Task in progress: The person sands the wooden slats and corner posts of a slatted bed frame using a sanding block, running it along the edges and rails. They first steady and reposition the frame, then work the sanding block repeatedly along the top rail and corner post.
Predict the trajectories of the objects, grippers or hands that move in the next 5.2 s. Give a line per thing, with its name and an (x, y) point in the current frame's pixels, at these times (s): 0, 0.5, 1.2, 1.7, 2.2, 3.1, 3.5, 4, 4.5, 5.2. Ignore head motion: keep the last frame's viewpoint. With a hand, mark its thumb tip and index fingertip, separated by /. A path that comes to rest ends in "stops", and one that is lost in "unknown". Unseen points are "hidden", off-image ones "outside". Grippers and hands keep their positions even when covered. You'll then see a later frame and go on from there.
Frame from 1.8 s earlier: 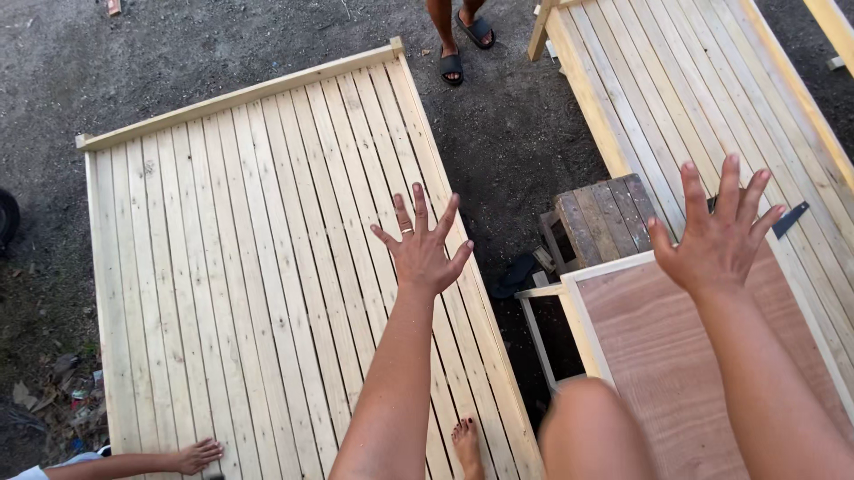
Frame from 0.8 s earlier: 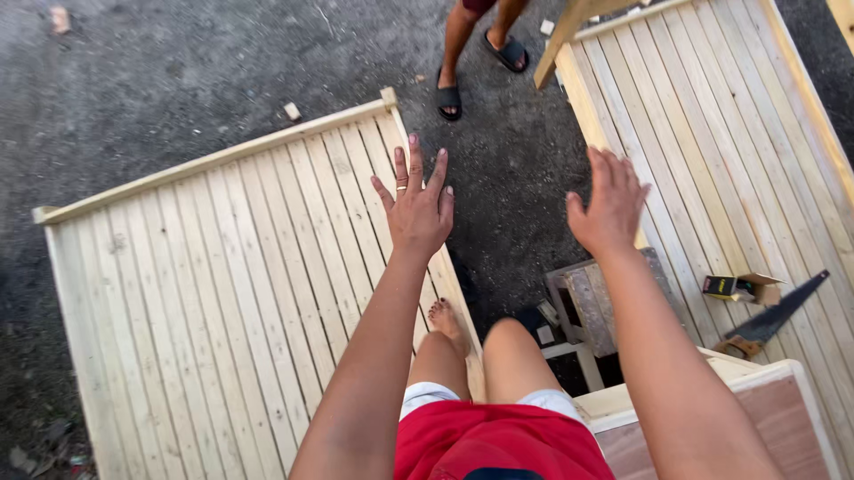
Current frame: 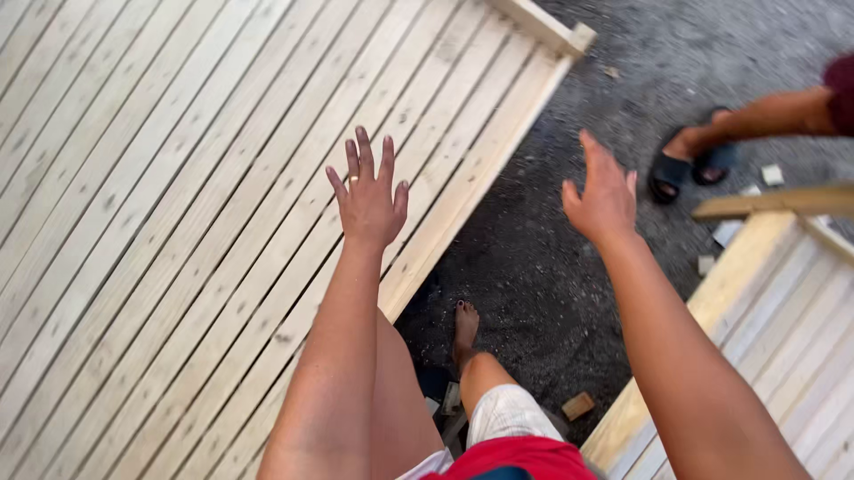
left hand: (403, 181)/(385, 132) (270, 260)/(235, 228) (256, 204)/(219, 162) (336, 155)/(341, 104) outside outside outside outside outside outside
right hand: (563, 184)/(582, 130) (433, 184)/(438, 128) (399, 166)/(409, 107) (471, 165)/(497, 103) (777, 81)/(845, 14) outside outside outside outside outside

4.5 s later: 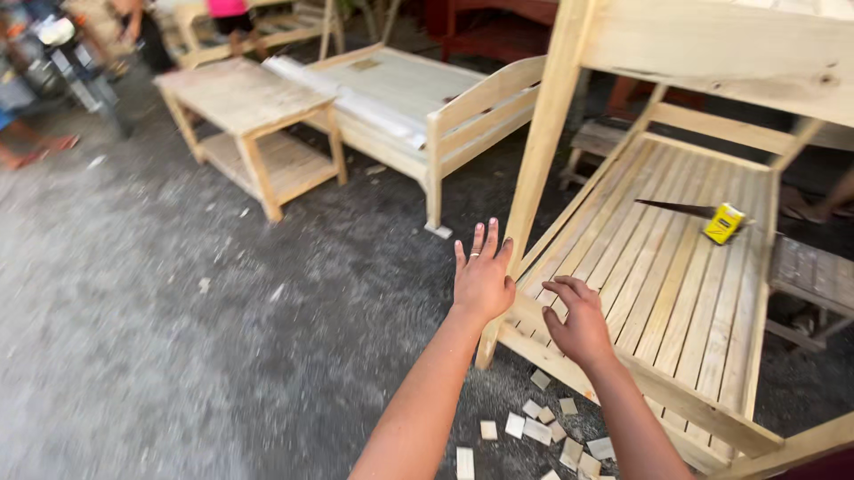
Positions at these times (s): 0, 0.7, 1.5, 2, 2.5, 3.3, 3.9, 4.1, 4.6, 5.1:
dark sandpaper sheet: hidden hidden hidden hidden hidden (467, 131) (467, 131) (467, 131) (474, 157) (464, 149)
left hand: (507, 282)/(510, 240) (633, 223)/(653, 167) (572, 159)/(574, 106) (472, 212)/(460, 175) (353, 213)/(346, 182) (363, 152)/(364, 135) (422, 143)/(430, 136) (437, 151)/(444, 150) (467, 169)/(463, 164) (458, 157)/(460, 161)
right hand: (548, 310)/(549, 282) (680, 255)/(707, 207) (629, 161)/(673, 108) (472, 208)/(501, 166) (389, 205)/(407, 167) (381, 158)/(394, 138) (432, 134)/(448, 129) (450, 141)/(465, 137) (469, 168)/(485, 169) (470, 152)/(470, 162)

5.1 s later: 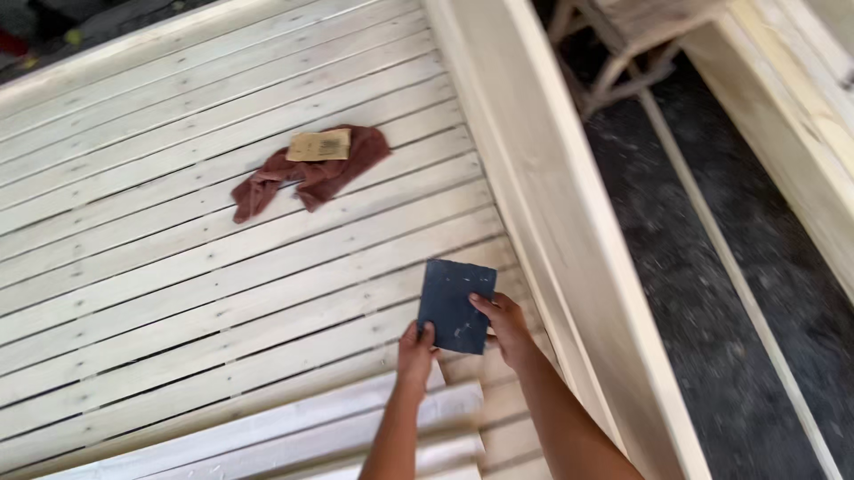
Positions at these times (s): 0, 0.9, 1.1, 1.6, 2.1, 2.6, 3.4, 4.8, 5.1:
dark sandpaper sheet: (455, 307) outside outside hidden hidden hidden hidden hidden hidden
left hand: (433, 314)/(440, 312) outside outside unknown
right hand: (467, 292)/(469, 295) outside outside unknown

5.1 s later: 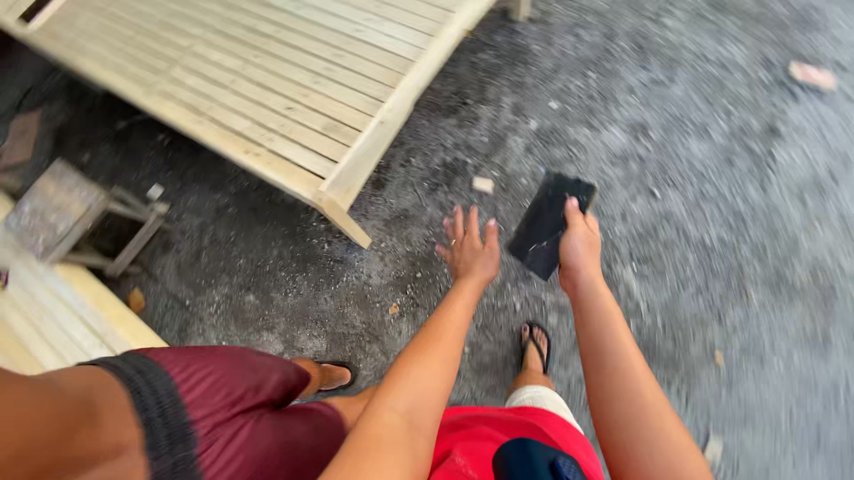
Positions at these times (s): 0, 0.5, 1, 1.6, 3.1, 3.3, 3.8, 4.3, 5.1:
dark sandpaper sheet: (551, 224) (383, 157) (286, 165) (288, 219) (278, 242) (228, 221) (268, 248) (281, 262) (233, 217)
left hand: (492, 223)/(470, 208) (336, 201)/(330, 216) (304, 240)/(313, 252) (290, 234)/(292, 245) (302, 244)/(314, 263) (297, 248)/(313, 263) (310, 242)/(318, 257) stops
right hand: (568, 195)/(557, 193) (373, 149)/(371, 150) (300, 164)/(278, 157) (314, 222)/(283, 229) (282, 233)/(271, 250) (244, 216)/(229, 228) (288, 257)/(284, 274) (301, 257)/(290, 276) (256, 216)/(238, 232)

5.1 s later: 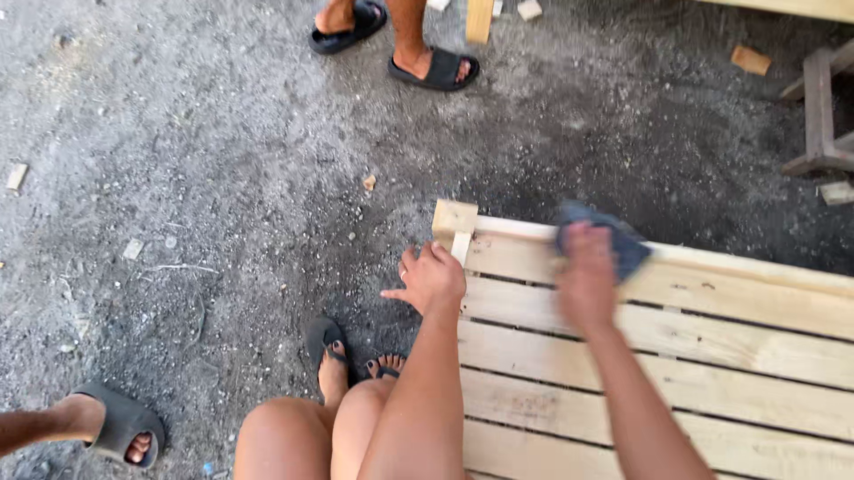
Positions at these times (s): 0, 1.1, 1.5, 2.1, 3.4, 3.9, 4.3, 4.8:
dark sandpaper sheet: (600, 241) (610, 239) (519, 231) (521, 232) (554, 240) (523, 235) (628, 242) (625, 242)
left hand: (435, 248)/(430, 245) (441, 248)/(433, 250) (438, 247)/(431, 250) (439, 250)/(432, 251) (438, 249)/(431, 250) (437, 248)/(428, 252) (439, 240)/(416, 222) (560, 302)/(551, 291)
right hand: (565, 262)/(573, 218) (571, 241)/(571, 223) (502, 236)/(505, 211) (497, 243)/(505, 214) (541, 268)/(540, 230) (498, 255)/(497, 223) (580, 264)/(596, 221) (570, 264)/(586, 223)

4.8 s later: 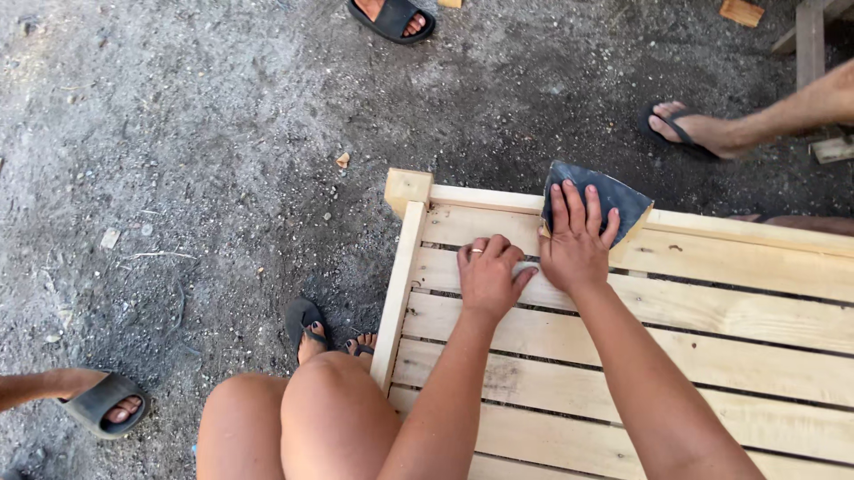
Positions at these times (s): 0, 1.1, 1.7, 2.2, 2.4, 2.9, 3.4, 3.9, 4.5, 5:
dark sandpaper sheet: (596, 207) (590, 215) (590, 215) (594, 211) (600, 211) (515, 211) (509, 203) (429, 166) (434, 172) (401, 191)
left hand: (531, 271)/(521, 261) (499, 268)/(495, 266) (489, 269)/(488, 261) (404, 226)/(398, 217) (412, 226)/(413, 235) (426, 226)/(428, 235) (427, 222)/(428, 233) (425, 220)/(428, 233) (425, 226)/(425, 234) (427, 235)/(423, 238)
right hand: (542, 232)/(557, 188) (540, 244)/(549, 196) (540, 244)/(550, 196) (545, 238)/(554, 192) (552, 239)/(560, 194) (477, 221)/(482, 175) (467, 223)/(469, 171) (454, 185)/(454, 151) (421, 212)/(456, 156) (410, 218)/(415, 171)

